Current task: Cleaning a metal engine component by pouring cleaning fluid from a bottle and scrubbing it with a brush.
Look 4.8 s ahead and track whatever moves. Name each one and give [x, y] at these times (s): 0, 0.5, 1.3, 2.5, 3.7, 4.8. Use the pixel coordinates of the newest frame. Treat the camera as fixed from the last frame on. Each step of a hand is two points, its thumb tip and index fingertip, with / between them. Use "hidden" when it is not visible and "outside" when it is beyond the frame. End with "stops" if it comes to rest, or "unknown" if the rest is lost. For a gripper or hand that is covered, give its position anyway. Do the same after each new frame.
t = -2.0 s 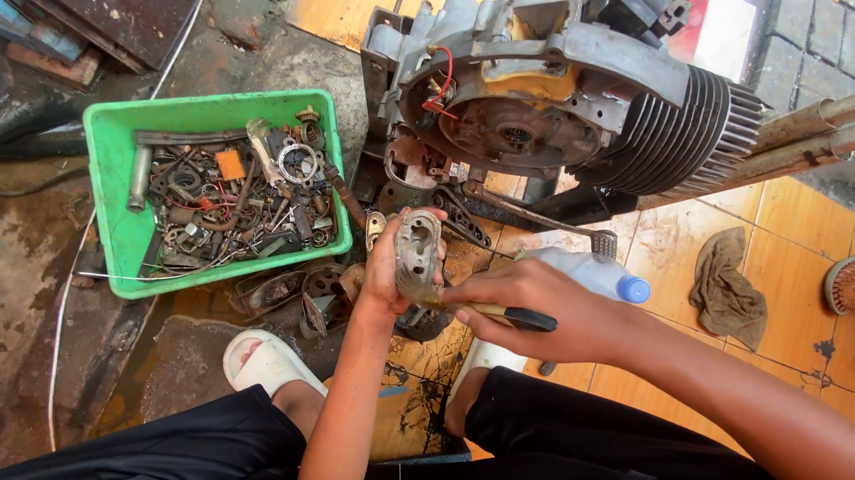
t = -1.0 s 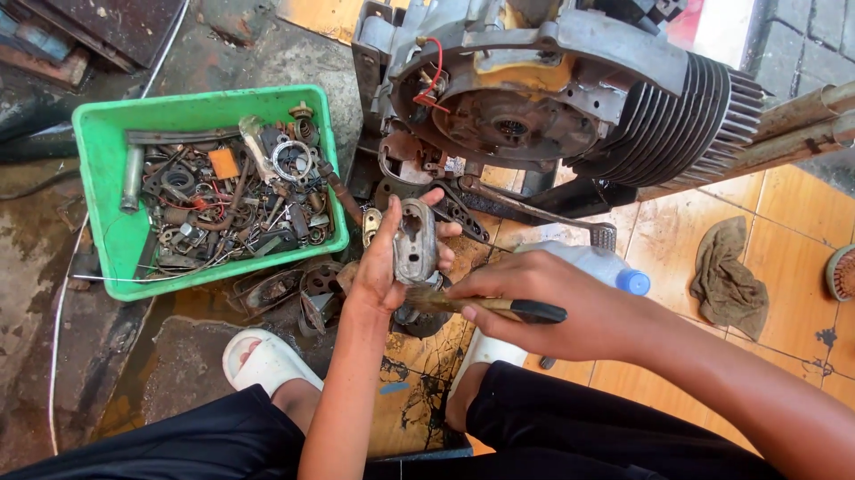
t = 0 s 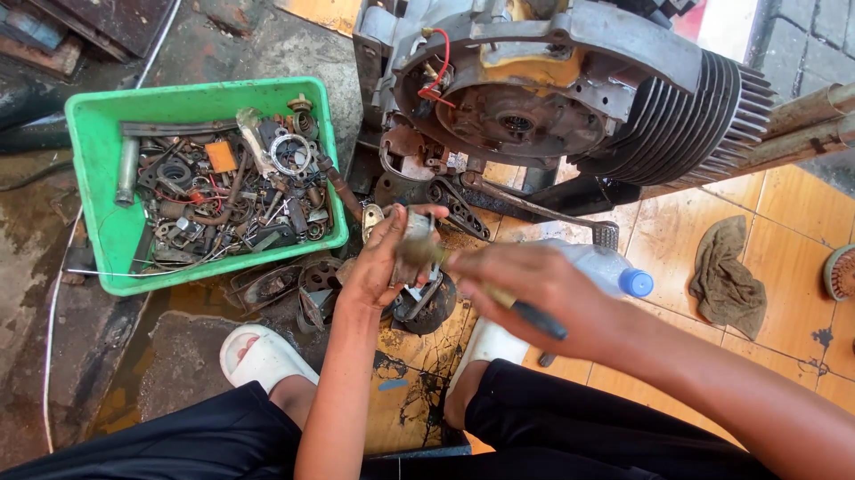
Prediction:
oval metal engine component: [414, 248] [415, 245] [403, 235] [422, 258] [426, 253] [429, 249]
brush with black-tipped wooden handle: [486, 288] [487, 273] [469, 309] [489, 271] [502, 258] [490, 263]
left hand: [398, 205]/[440, 213] [403, 209]/[429, 211] [392, 203]/[417, 190] [416, 209]/[453, 245] [412, 207]/[443, 254] [413, 206]/[455, 215]
right hand: [472, 290]/[451, 282] [457, 271]/[453, 253] [468, 319]/[465, 321] [481, 286]/[465, 277] [490, 272]/[482, 279] [464, 270]/[451, 274]

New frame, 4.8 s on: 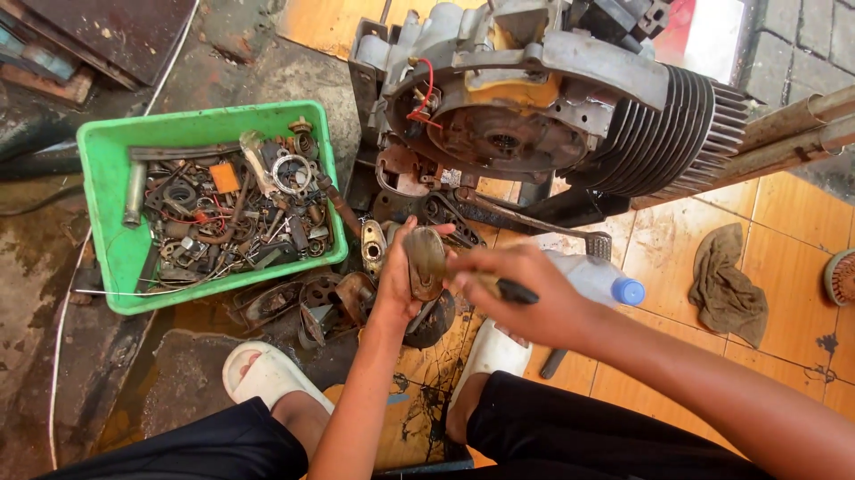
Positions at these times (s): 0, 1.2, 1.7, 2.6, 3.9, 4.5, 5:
oval metal engine component: [425, 263] [414, 259] [411, 254] [421, 267] [411, 257] [412, 257] [404, 258]
brush with black-tipped wooden handle: [478, 275] [477, 267] [468, 292] [493, 257] [450, 327] [461, 302] [465, 293]
left hand: [408, 221]/[449, 229] [389, 216]/[436, 213] [389, 215]/[405, 232] [409, 230]/[434, 262] [392, 218]/[420, 215] [407, 231]/[431, 222] [387, 223]/[421, 221]
right hand: [454, 281]/[442, 286] [459, 259]/[442, 249] [459, 292]/[450, 297] [477, 258]/[463, 252] [434, 331]/[439, 338] [447, 306]/[437, 312] [443, 294]/[434, 295]

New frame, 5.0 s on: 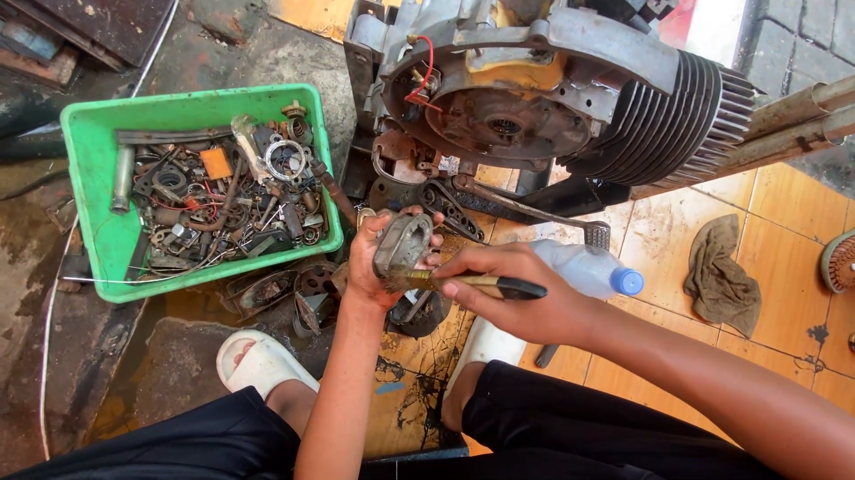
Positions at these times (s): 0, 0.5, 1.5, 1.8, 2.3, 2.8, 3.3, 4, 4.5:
oval metal engine component: [402, 247] [421, 252] [422, 252] [420, 250] [414, 251] [425, 257] [424, 258] [419, 253] [418, 253]
brush with black-tipped wooden handle: [466, 283] [483, 283] [467, 319] [466, 308] [462, 312] [471, 283] [488, 266] [478, 274] [476, 276]
left hand: [385, 211]/[420, 209] [407, 226]/[447, 204] [395, 213]/[439, 242] [406, 228]/[423, 221] [393, 218]/[413, 215] [404, 228]/[412, 216] [399, 221]/[405, 220] [406, 222]/[418, 211] [401, 219]/[436, 226]
right hand: [443, 283]/[434, 285] [454, 284]/[442, 281] [448, 318]/[448, 322] [454, 314]/[456, 316] [461, 320]/[468, 331] [461, 289]/[467, 298] [465, 259]/[454, 261] [465, 276]/[474, 282] [456, 278]/[444, 278]

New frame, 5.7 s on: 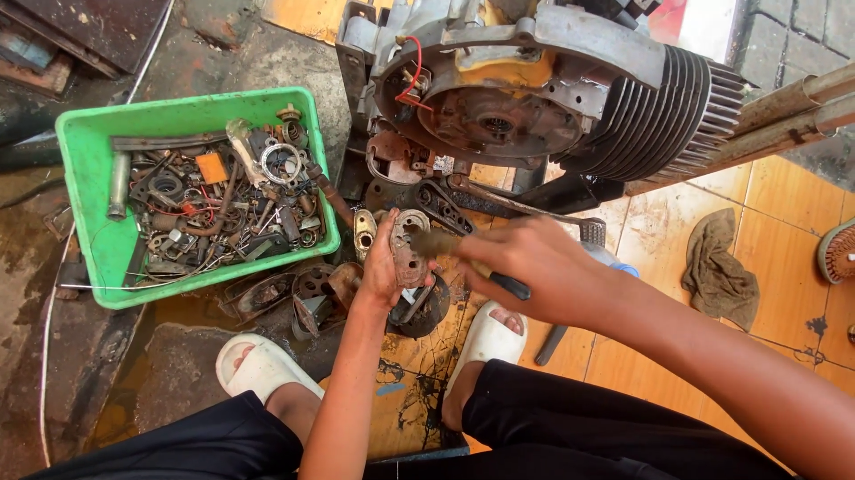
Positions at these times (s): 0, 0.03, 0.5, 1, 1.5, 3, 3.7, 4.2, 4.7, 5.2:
brush with black-tipped wooden handle: [472, 260] [477, 258] [463, 267] [458, 277] [460, 272] [459, 290] [483, 240] [480, 257] [456, 296] [449, 295]
left hand: [389, 213]/[398, 212] [391, 212]/[406, 213] [389, 209]/[431, 229] [377, 211]/[426, 230] [386, 225]/[396, 212] [400, 205]/[430, 218] [408, 213]/[441, 240] [399, 212]/[440, 222] [406, 209]/[443, 220] [396, 212]/[423, 214]
right hand: [461, 273]/[458, 274] [460, 266]/[455, 266] [458, 279]/[450, 281] [437, 277]/[438, 291] [439, 273]/[425, 270] [445, 292]/[436, 300] [469, 250]/[463, 246] [462, 268]/[464, 274] [439, 302]/[446, 309] [437, 303]/[441, 311]

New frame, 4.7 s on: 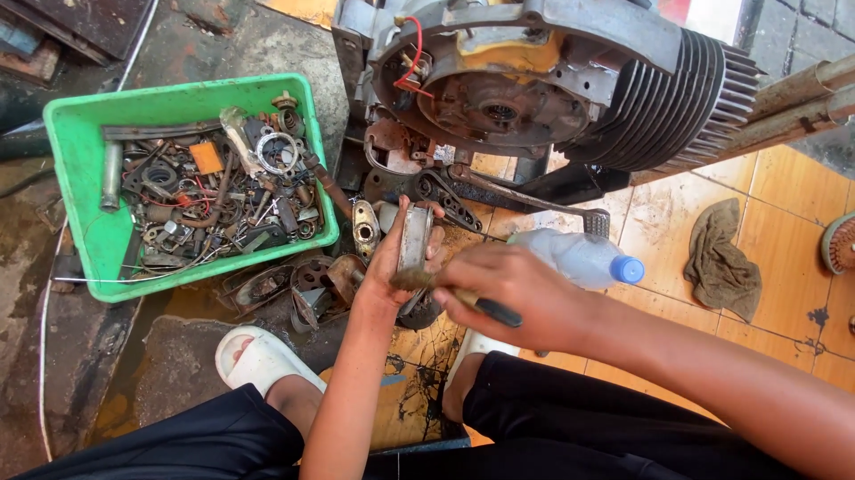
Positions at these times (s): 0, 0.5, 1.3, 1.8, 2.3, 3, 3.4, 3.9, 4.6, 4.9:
oval metal engine component: [414, 244] [401, 241] [405, 237] [412, 245] [397, 218] [341, 227] [363, 234] [372, 231] [363, 229] [366, 227]
brush with black-tipped wooden handle: [457, 292] [450, 290] [457, 275] [481, 234] [439, 214] [424, 204] [414, 244] [418, 244] [417, 228] [414, 243]
left hand: [405, 200]/[443, 212] [395, 204]/[422, 206] [395, 201]/[418, 212] [403, 200]/[441, 236] [388, 171]/[421, 203] [328, 180]/[370, 210] [348, 184]/[387, 217] [349, 183]/[390, 213] [342, 185]/[382, 204] [343, 187]/[390, 208]
right hand: [440, 298]/[447, 305] [438, 299]/[441, 307] [444, 281]/[436, 288] [461, 234]/[458, 237] [427, 233]/[423, 231] [397, 197]/[386, 200] [391, 244]/[385, 255] [394, 247]/[392, 257] [393, 224]/[389, 234] [391, 244]/[386, 251]

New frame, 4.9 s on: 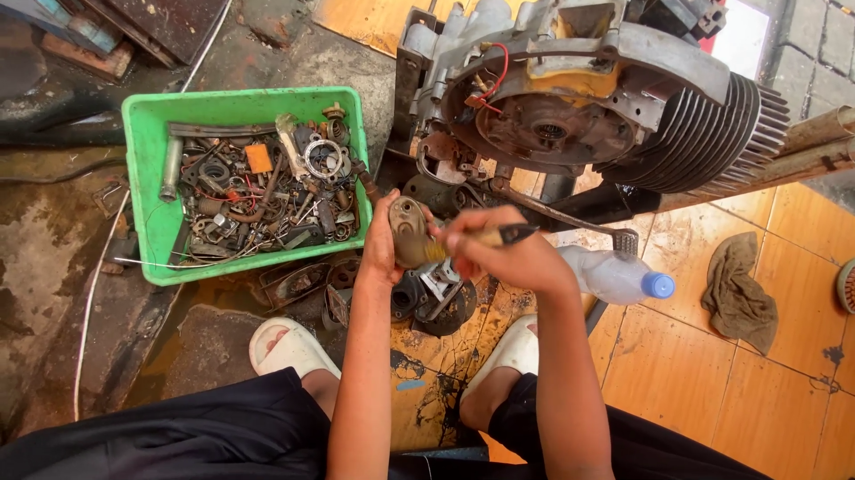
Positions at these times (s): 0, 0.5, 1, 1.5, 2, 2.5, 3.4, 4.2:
brush with black-tipped wooden handle: [468, 243] [474, 240] [472, 227] [474, 222] [475, 225] [476, 232] [468, 220] [463, 250]
left hand: [392, 192]/[433, 214] [394, 188]/[433, 212] [393, 192]/[432, 217] [397, 191]/[436, 221] [393, 194]/[420, 197] [384, 191]/[409, 195] [372, 180]/[413, 201] [415, 203]/[418, 196]
right hand: [447, 242]/[441, 249] [454, 234]/[443, 243] [452, 221]/[442, 222] [456, 215]/[444, 218] [460, 216]/[445, 216] [453, 223]/[445, 224] [448, 214]/[438, 207] [448, 242]/[440, 256]

